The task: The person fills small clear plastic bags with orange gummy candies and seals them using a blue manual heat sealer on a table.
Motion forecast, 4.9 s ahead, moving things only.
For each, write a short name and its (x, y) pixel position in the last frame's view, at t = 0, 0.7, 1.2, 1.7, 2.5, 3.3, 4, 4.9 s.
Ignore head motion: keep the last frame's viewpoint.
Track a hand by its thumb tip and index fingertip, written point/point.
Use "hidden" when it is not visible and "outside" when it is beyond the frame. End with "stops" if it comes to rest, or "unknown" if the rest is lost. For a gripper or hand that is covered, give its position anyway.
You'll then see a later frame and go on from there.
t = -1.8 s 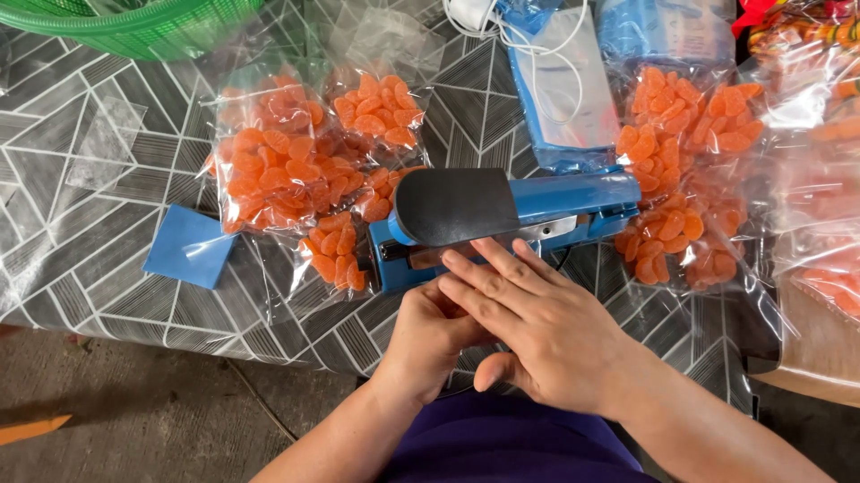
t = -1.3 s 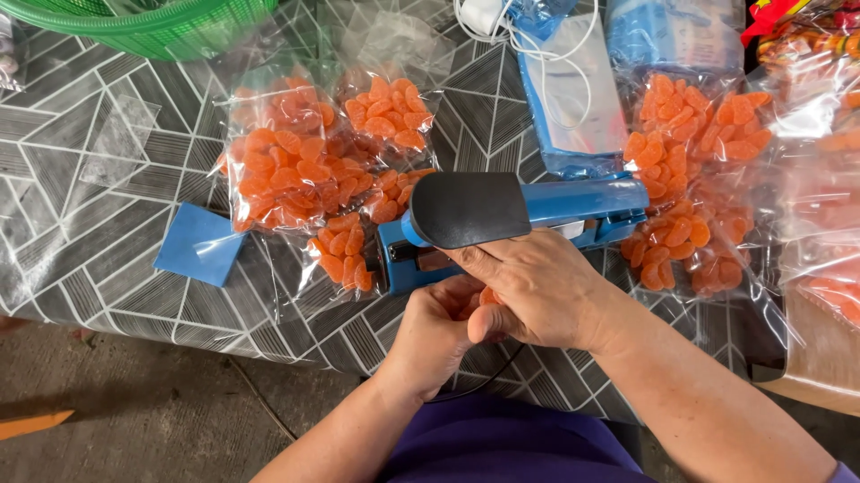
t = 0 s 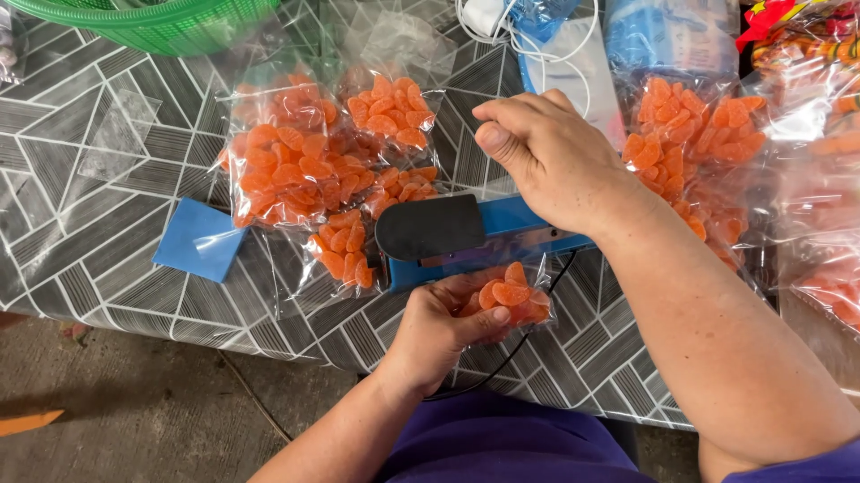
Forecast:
blue heat sealer: (494, 239) (493, 240) (496, 240) (497, 239) (500, 236) (511, 222) stops
clear bag of orange gummies: (508, 295) (506, 292) (509, 292) (510, 292) (509, 296) (507, 294) (481, 295) (489, 294)
right hand: (485, 131)/(476, 112) (468, 140)/(470, 131) (468, 144)/(475, 145) (470, 143)/(473, 154) (481, 136)/(481, 143) (625, 251)/(597, 246) (514, 296)/(485, 235) (521, 294)/(506, 233)

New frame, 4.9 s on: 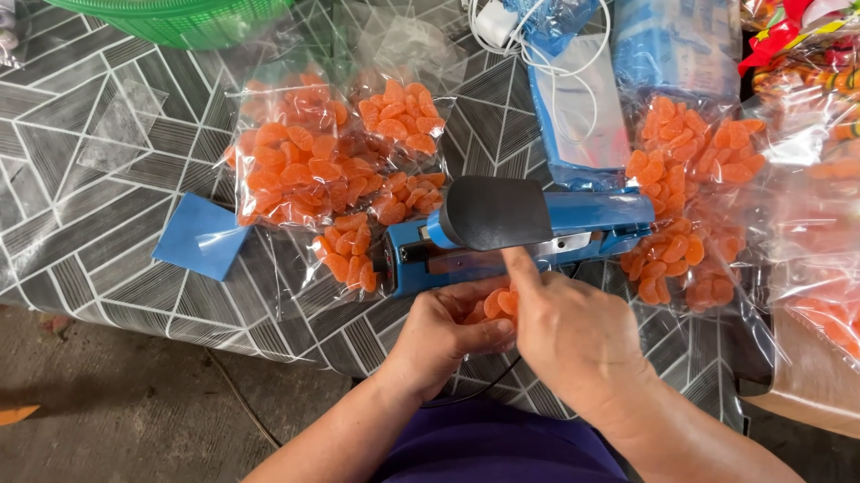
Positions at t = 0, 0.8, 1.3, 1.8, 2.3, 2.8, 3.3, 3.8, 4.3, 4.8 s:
clear bag of orange gummies: (494, 303) (514, 308) (510, 310) (504, 309) (506, 311) (509, 311) (527, 314) (484, 351) (466, 357) (317, 348)
left hand: (510, 327)/(517, 284) (509, 315)/(517, 292) (506, 313)/(505, 284) (473, 211)/(467, 202) (484, 223)/(481, 218) (495, 279)/(517, 268) (515, 298)/(535, 280) (460, 324)/(430, 251) (437, 355)/(437, 292) (284, 297)/(261, 254)
right hand: (525, 304)/(512, 242) (577, 291)/(570, 232) (534, 305)/(516, 291) (542, 305)/(526, 295) (536, 305)/(524, 302) (536, 301)/(516, 292) (530, 302)/(515, 300) (514, 375)/(499, 351) (498, 348)/(494, 352) (605, 348)/(594, 345)

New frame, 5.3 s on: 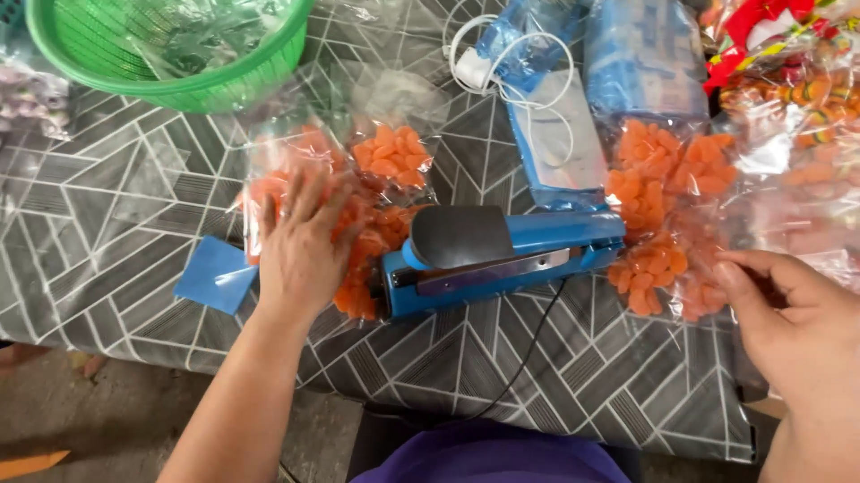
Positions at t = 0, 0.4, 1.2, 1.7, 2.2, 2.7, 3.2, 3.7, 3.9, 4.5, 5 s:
clear bag of orange gummies: (329, 221) (345, 228) (351, 238) stops
clear bag of orange gummies: (646, 271) (646, 271) (734, 300) (611, 451) (529, 379) (497, 342) (484, 329) (477, 332) (479, 325) (500, 324) (501, 325)
left hand: (351, 218)/(341, 180) (387, 185)/(364, 141) (553, 413)/(554, 384) (593, 480)/(624, 456) (510, 376)/(543, 373) (482, 323)/(505, 310) (430, 305)/(512, 301) (495, 340)/(495, 310) (494, 340)/(495, 312) (496, 342)/(498, 307) (496, 343)/(498, 304)
right hand: (730, 264)/(730, 250) (754, 354)/(789, 316) (837, 323)/(826, 320) (796, 428)/(797, 315) (571, 350)/(554, 357) (562, 303)/(573, 283) (477, 359)/(463, 277) (479, 307)/(480, 266) (478, 324)/(471, 277) (495, 158)/(478, 163) (468, 182)/(462, 186)

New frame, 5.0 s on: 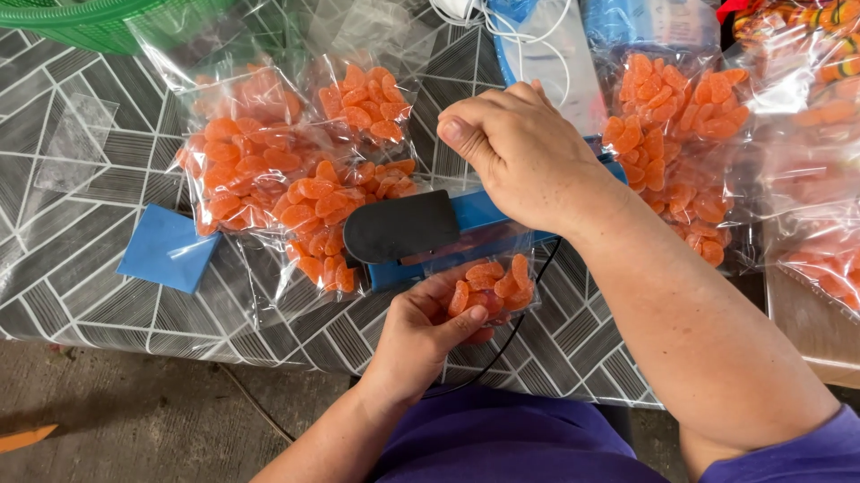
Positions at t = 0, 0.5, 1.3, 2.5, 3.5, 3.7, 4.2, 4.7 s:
blue heat sealer: (477, 231) (475, 231) (475, 234) (477, 234) (488, 217) stops
clear bag of orange gummies: (489, 288) (489, 288) (491, 286) (492, 284) (490, 288) (488, 287) (475, 288) (488, 269)
right hand: (448, 127)/(441, 133) (443, 129)/(439, 134) (441, 139)/(446, 152) (448, 139)/(475, 165) (483, 94)/(471, 125) (590, 162)/(566, 154) (511, 286)/(491, 221) (469, 298)/(420, 233)

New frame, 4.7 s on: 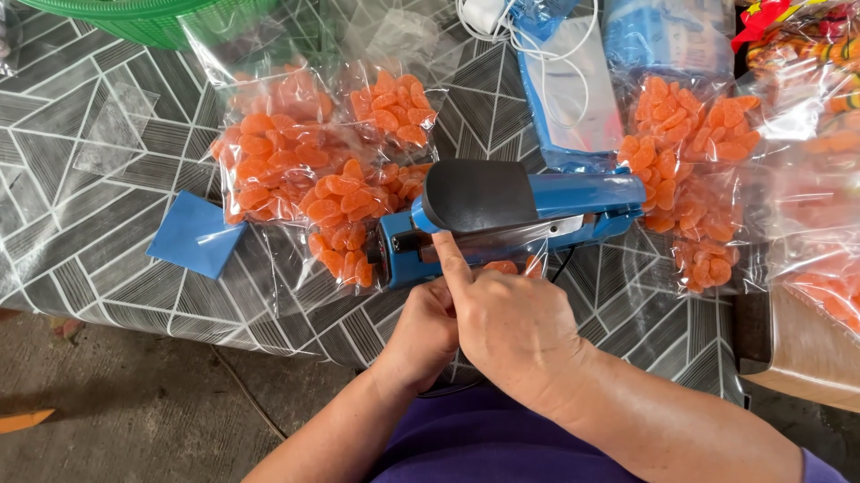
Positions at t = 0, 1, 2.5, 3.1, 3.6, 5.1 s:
clear bag of orange gummies: (504, 271) (499, 288) (504, 290) (509, 291) (525, 284) (505, 272)
left hand: (499, 323)/(502, 279) (503, 316)/(504, 276) (435, 241)/(435, 231) (466, 195)/(460, 179) (512, 285)/(520, 274) (446, 225)/(450, 233)
right hand: (483, 298)/(440, 233) (550, 272)/(529, 221) (540, 280)/(516, 265) (532, 280)/(519, 279) (529, 286)/(516, 274) (526, 270)/(515, 233)

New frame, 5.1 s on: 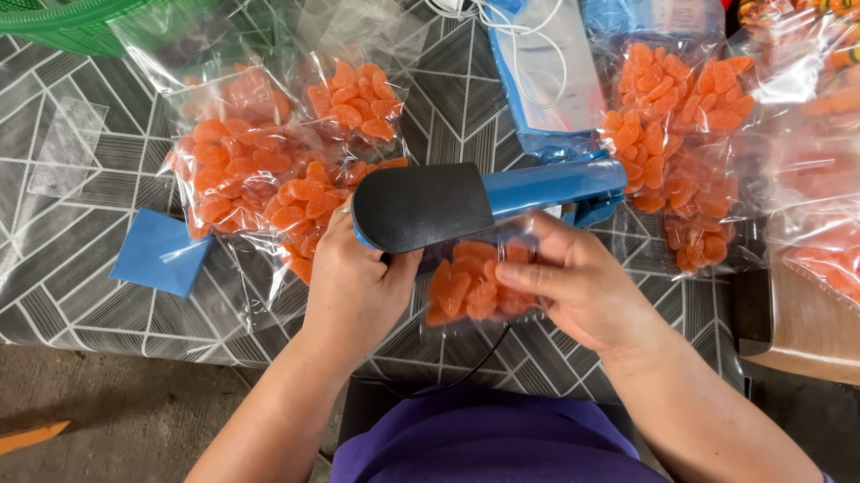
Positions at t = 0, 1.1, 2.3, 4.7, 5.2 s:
clear bag of orange gummies: (480, 279) (371, 398) (229, 292) (278, 147) (278, 147)
clear bag of orange gummies: hidden hidden hidden (612, 384) (479, 404)
left hand: (414, 233)/(418, 243) (337, 365)/(352, 368) (261, 261)/(228, 221) (249, 190)/(201, 131) (450, 400)/(475, 385)
right hand: (501, 276)/(489, 235) (538, 383)/(537, 373) (750, 152)/(772, 177) (725, 440)/(668, 380) (532, 396)/(523, 339)

